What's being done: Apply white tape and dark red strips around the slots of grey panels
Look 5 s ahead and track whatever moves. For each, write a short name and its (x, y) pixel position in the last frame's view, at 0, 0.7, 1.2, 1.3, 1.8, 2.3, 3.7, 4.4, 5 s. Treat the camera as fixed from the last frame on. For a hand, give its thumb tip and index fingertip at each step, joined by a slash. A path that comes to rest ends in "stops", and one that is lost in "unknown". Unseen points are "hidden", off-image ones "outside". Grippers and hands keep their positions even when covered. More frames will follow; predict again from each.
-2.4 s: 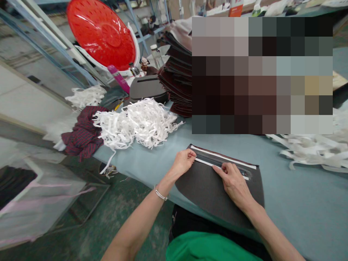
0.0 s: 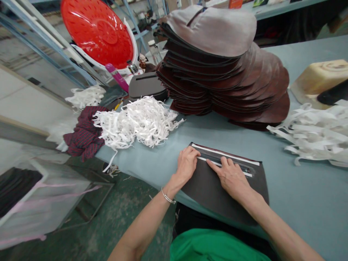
grey slotted panel with dark red reverse: (225, 182) (215, 179) (216, 180) (215, 180) (213, 181) (212, 181) (210, 180) (212, 182) (229, 183)
thin white tape strip: (223, 166) (212, 162) (213, 163) (212, 163) (210, 162) (217, 168) (217, 167) (219, 169) (218, 183)
left hand: (196, 158)/(200, 157) (193, 157)/(189, 147) (188, 154)/(184, 151) (187, 152)/(185, 150) (191, 157)/(191, 154) (190, 158)/(195, 149) (193, 159)/(198, 155) (218, 183)/(215, 166) (208, 171)/(216, 162)
right hand: (222, 170)/(208, 160) (212, 160)/(210, 160) (210, 161)/(208, 159) (209, 161)/(208, 159) (211, 161)/(213, 163) (198, 155)/(195, 153) (224, 179)/(219, 173) (241, 190)/(233, 183) (222, 188)/(220, 181)

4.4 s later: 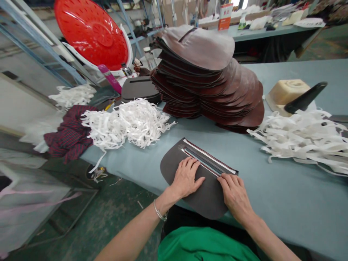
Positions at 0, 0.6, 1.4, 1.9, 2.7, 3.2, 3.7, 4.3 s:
grey slotted panel with dark red reverse: (199, 178) (212, 178) (203, 170) stops
thin white tape strip: (206, 167) (203, 179) (200, 175) stops
thin white tape strip: hidden hidden (169, 136) (177, 142) (201, 166) (230, 178) (205, 165) (201, 170)
thin white tape strip: hidden hidden hidden hidden (206, 151) (168, 135) hidden hidden
left hand: (204, 178)/(202, 163) (196, 168)/(203, 160) (167, 143)/(168, 143) (173, 148)/(175, 147) (208, 158)/(205, 160) (169, 128)/(169, 129) (205, 159)/(204, 165) (181, 163)/(181, 165)
right hand: (224, 185)/(218, 179) (208, 183)/(206, 177) (195, 158)/(193, 155) (176, 141)/(179, 145) (208, 153)/(208, 158) (233, 158)/(235, 161) (206, 167)/(208, 167) (220, 175)/(223, 179)

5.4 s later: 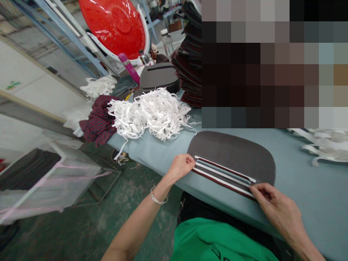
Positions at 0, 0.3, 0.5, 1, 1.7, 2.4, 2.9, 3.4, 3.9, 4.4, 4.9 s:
grey slotted panel with dark red reverse: (231, 162) (231, 162) (231, 162) (231, 162) (240, 157) (234, 158) (235, 159) (235, 160) (239, 161) stops
thin white tape strip: (222, 174) (222, 175) (225, 175) (235, 175) (229, 165) (219, 167) (234, 170) stops
left hand: (193, 163)/(193, 165) (193, 163)/(193, 165) (193, 162)/(194, 162) (205, 179)/(208, 166) (212, 175)/(214, 160) (208, 166)/(205, 154) (207, 166)/(204, 154) (205, 164)/(206, 152) stops
right hand: (252, 188)/(255, 191) (253, 188)/(255, 190) (254, 189)/(254, 191) (257, 190)/(258, 194) (236, 180)/(228, 171) (239, 170)/(239, 173) (213, 158)/(208, 157) (226, 173)/(220, 167) (261, 192)/(255, 189) (210, 161)/(206, 157) (237, 182)/(231, 175)

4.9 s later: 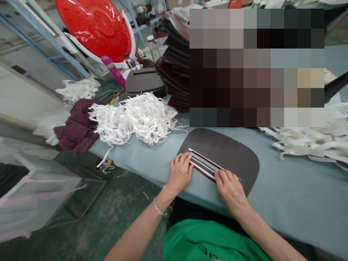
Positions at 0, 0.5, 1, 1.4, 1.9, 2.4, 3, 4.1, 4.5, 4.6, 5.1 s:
left hand: (192, 166)/(193, 155) (219, 181)/(224, 175) (225, 189)/(230, 183) (224, 188)/(232, 183) (223, 189)/(229, 181) (190, 167)/(198, 159) (192, 166)/(196, 158) (228, 192)/(235, 182) (228, 196)/(233, 181) (222, 191)/(225, 175) (205, 174)/(206, 160)
right hand: (220, 180)/(216, 174) (241, 186)/(237, 185) (233, 182)/(235, 187) (238, 189)/(235, 190) (236, 194)/(229, 189) (219, 175)/(212, 170) (218, 182)/(214, 176) (241, 185)/(239, 181) (237, 184)/(238, 183) (239, 185)/(238, 184) (240, 195)/(233, 190)

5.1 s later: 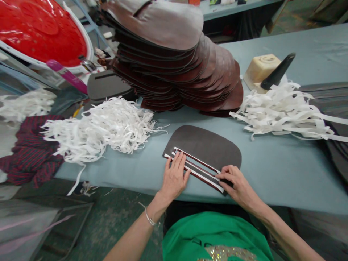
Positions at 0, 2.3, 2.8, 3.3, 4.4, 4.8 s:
grey slotted panel with dark red reverse: (203, 156) (156, 19) stops
grey slotted panel with dark red reverse: hidden outside outside outside (222, 189) (215, 196)
right hand: (222, 181)/(216, 178) outside outside outside (260, 174)/(254, 171) (264, 177)/(257, 176)

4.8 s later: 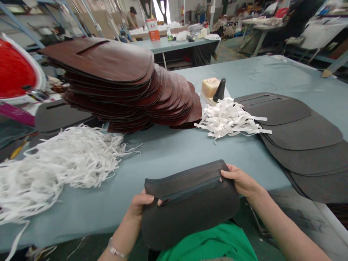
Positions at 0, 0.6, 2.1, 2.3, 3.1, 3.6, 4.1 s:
grey slotted panel with dark red reverse: (189, 204) (191, 196) (192, 193) stops
wide white tape strip: hidden hidden (196, 164) (190, 175) (189, 168) stops
left hand: (153, 201)/(160, 199) (165, 190)/(165, 182) (189, 164)/(186, 168) (176, 179)/(176, 182) (160, 171)/(162, 173) stops
right hand: (221, 174)/(219, 174) (221, 181)/(214, 168) (206, 162)/(207, 163) (205, 168)/(206, 171) unknown

